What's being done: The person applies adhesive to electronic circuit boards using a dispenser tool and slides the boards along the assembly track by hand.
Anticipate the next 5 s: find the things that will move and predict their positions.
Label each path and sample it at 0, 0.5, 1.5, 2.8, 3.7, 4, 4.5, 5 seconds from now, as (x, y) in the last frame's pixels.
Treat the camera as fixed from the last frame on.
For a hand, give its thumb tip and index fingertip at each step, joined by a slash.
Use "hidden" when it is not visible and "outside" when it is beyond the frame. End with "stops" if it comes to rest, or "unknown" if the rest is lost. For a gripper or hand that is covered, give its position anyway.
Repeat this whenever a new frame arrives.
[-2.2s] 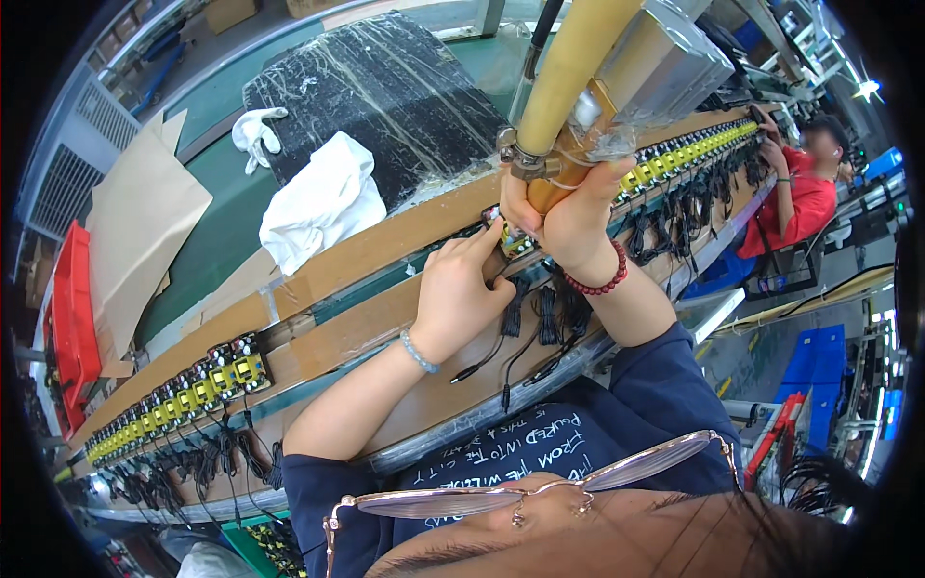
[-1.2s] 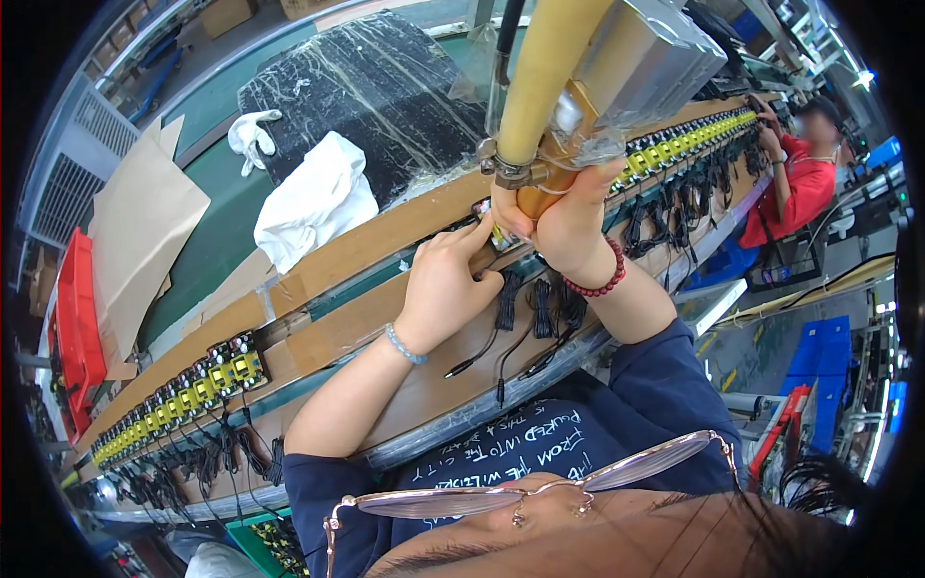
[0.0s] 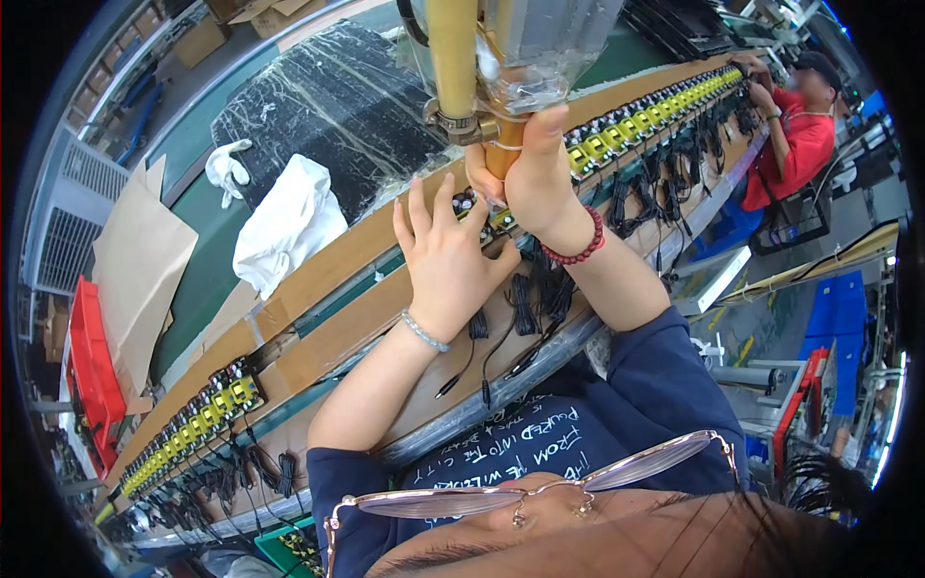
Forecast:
adhesive dispenser with brass nozzle and yellow hose: (515, 90) (526, 96) (622, 55) (635, 56) (710, 55) (678, 54) (676, 58) (697, 62)
left hand: (505, 244)/(487, 199) (503, 242)/(485, 200) (513, 236)/(502, 181) (515, 235)/(506, 186) (550, 208)/(533, 167) stops
right hand: (570, 114)/(443, 120) (560, 109)/(455, 129) (604, 95)/(475, 101) (586, 98)/(501, 118) (616, 84)/(555, 114) (608, 82)/(550, 109) (624, 87)/(538, 95) (614, 83)/(557, 112)

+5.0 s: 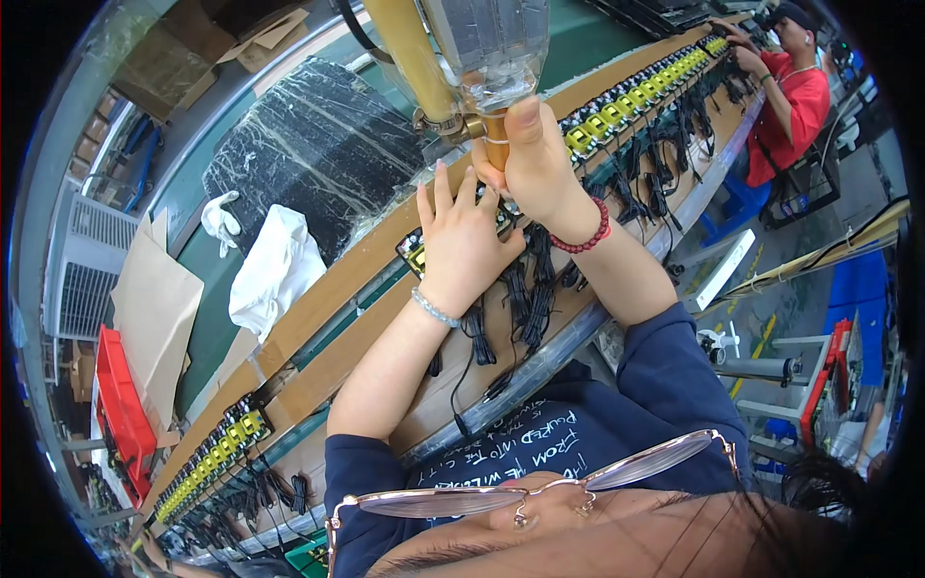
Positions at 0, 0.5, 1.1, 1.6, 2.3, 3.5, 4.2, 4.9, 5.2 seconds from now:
adhesive dispenser with brass nozzle and yellow hose: (497, 84) (331, 78) (312, 66) (425, 62) (254, 209) stops
long row of yellow circuit boards with cables: (607, 120) (607, 120) (607, 120) (601, 123) (647, 99) (580, 164) stops
short row of yellow circuit boards with cables: (212, 457) (212, 457) (212, 457) (212, 457) (212, 457) (249, 428) (252, 420) (213, 459) (207, 464)
left hand: (513, 228)/(494, 185) (403, 288)/(384, 248) (417, 322)/(390, 278) (461, 319)/(420, 269) (564, 255)/(524, 193) (165, 444)/(163, 444) (174, 454)/(181, 462) (185, 470)/(171, 462) (176, 470)/(165, 459)
right hand: (520, 99)/(483, 138) (537, 29)/(474, 89) (476, 30)/(437, 78) (447, 136)/(448, 111) (620, 283)/(611, 302) (617, 250)/(622, 272) (613, 286)/(613, 306) (395, 465)/(410, 471) (184, 423)/(169, 365)

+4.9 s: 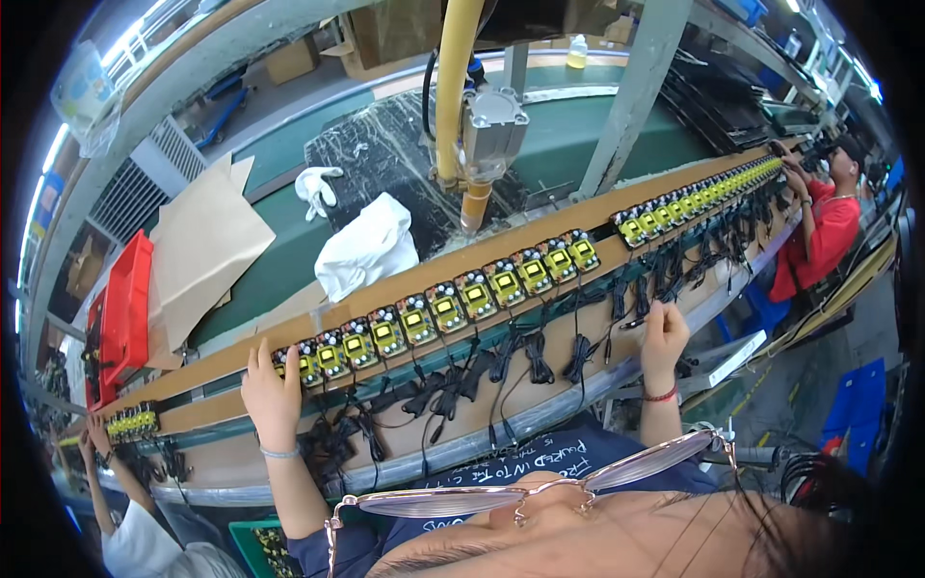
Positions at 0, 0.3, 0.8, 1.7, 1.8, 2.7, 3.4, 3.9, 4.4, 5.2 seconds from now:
adhesive dispenser with brass nozzle and yellow hose: (486, 152) (486, 152) (556, 125) (633, 166) (623, 143) (645, 129) (627, 125) (631, 116) (639, 108) (662, 94)
left hand: (291, 354)/(262, 342) (279, 349)/(255, 335) (286, 347)/(273, 335) (280, 351)/(268, 335) (280, 350)/(268, 333) (255, 342)/(250, 332) (234, 349)/(249, 333) (235, 341)/(249, 328) unknown
right hand: (655, 301)/(650, 319) (504, 232)/(509, 186) (494, 178)/(491, 180) (571, 211)/(580, 215) (571, 164)/(579, 178) (648, 150)/(572, 140) (637, 128)/(582, 150) (641, 119)/(593, 154) (647, 109)/(599, 144) (671, 100)/(614, 125)

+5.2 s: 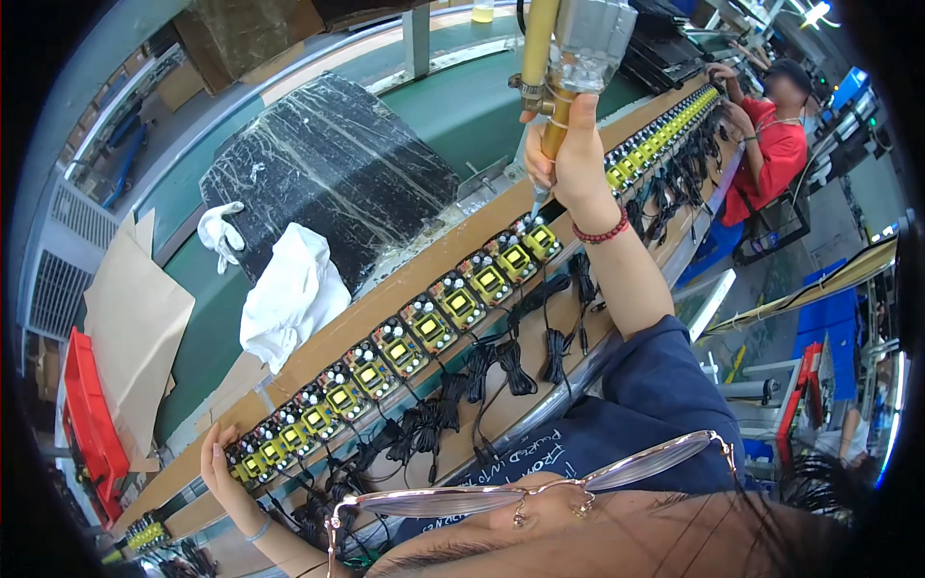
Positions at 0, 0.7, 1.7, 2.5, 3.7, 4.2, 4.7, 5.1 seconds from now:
adhesive dispenser with brass nozzle and yellow hose: (575, 75) (581, 68) (515, 91) (544, 68) (564, 76) (567, 89) (534, 94) (487, 103)
left hand: (213, 445)/(219, 426) (230, 443)/(228, 418) (230, 427)/(231, 410) (229, 426)/(231, 409) (228, 427)/(230, 412) stops
right hand: (592, 92)/(524, 127) (611, 90)/(505, 118) (541, 113)/(486, 147) (560, 88)/(507, 138) (592, 96)/(501, 110) (598, 110)/(518, 133) (567, 118)/(468, 142) (511, 124)/(463, 175)

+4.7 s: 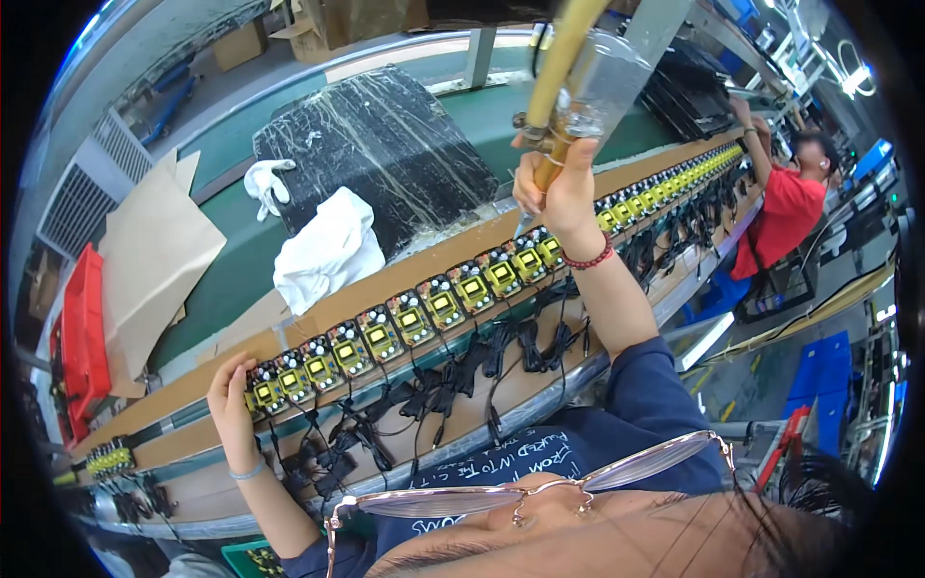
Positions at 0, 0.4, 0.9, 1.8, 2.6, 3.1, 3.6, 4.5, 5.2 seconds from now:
adhesive dispenser with brass nozzle and yellow hose: (575, 118) (540, 119) (546, 115) (566, 123) (533, 125) (520, 122) (525, 117) (545, 134) (537, 120)
left hand: (239, 368)/(246, 357) (240, 367)/(247, 356) (241, 368)/(246, 356) (243, 375)/(247, 361) (245, 368)/(249, 355) (242, 364)/(250, 354) (245, 366)/(252, 355) (223, 343)/(237, 331) (198, 359)/(208, 345)
right hand: (597, 138)/(519, 147) (556, 137)/(510, 172) (561, 132)/(511, 170) (580, 139)/(521, 168) (551, 141)/(479, 170) (534, 139)/(485, 183) (541, 133)/(487, 177) (562, 150)/(502, 186) (565, 145)/(456, 158)

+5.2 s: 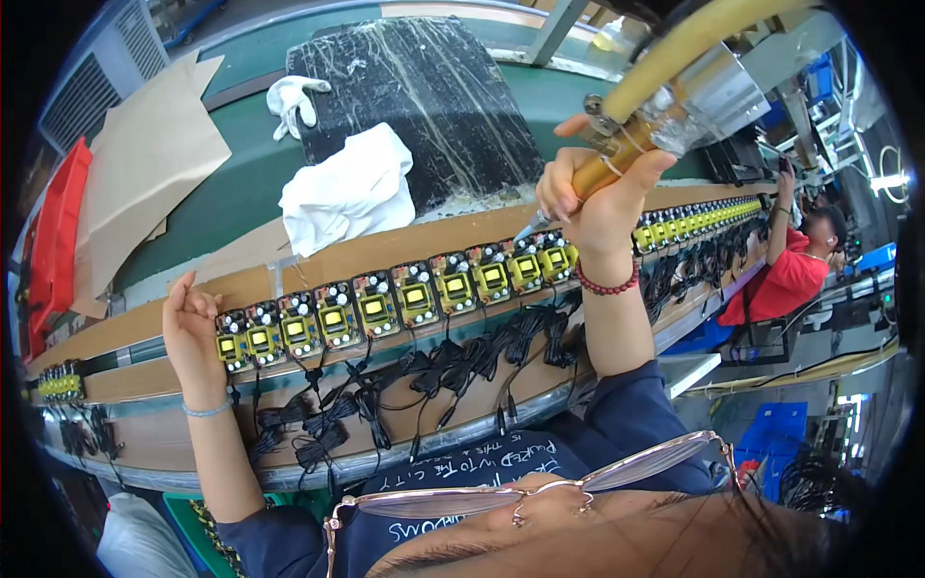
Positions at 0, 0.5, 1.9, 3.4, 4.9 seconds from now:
adhesive dispenser with brass nozzle and yellow hose: (658, 127) (616, 132) (645, 136) (622, 122) (648, 141)
left hand: (179, 289)/(194, 274) (181, 289)/(196, 280) (180, 286)/(194, 277) (193, 293)/(210, 289) (201, 293)/(217, 283)
right hand: (682, 162)/(554, 132) (637, 158)/(542, 184) (660, 163)/(565, 177) (640, 153)/(531, 168) (670, 181)/(547, 154)

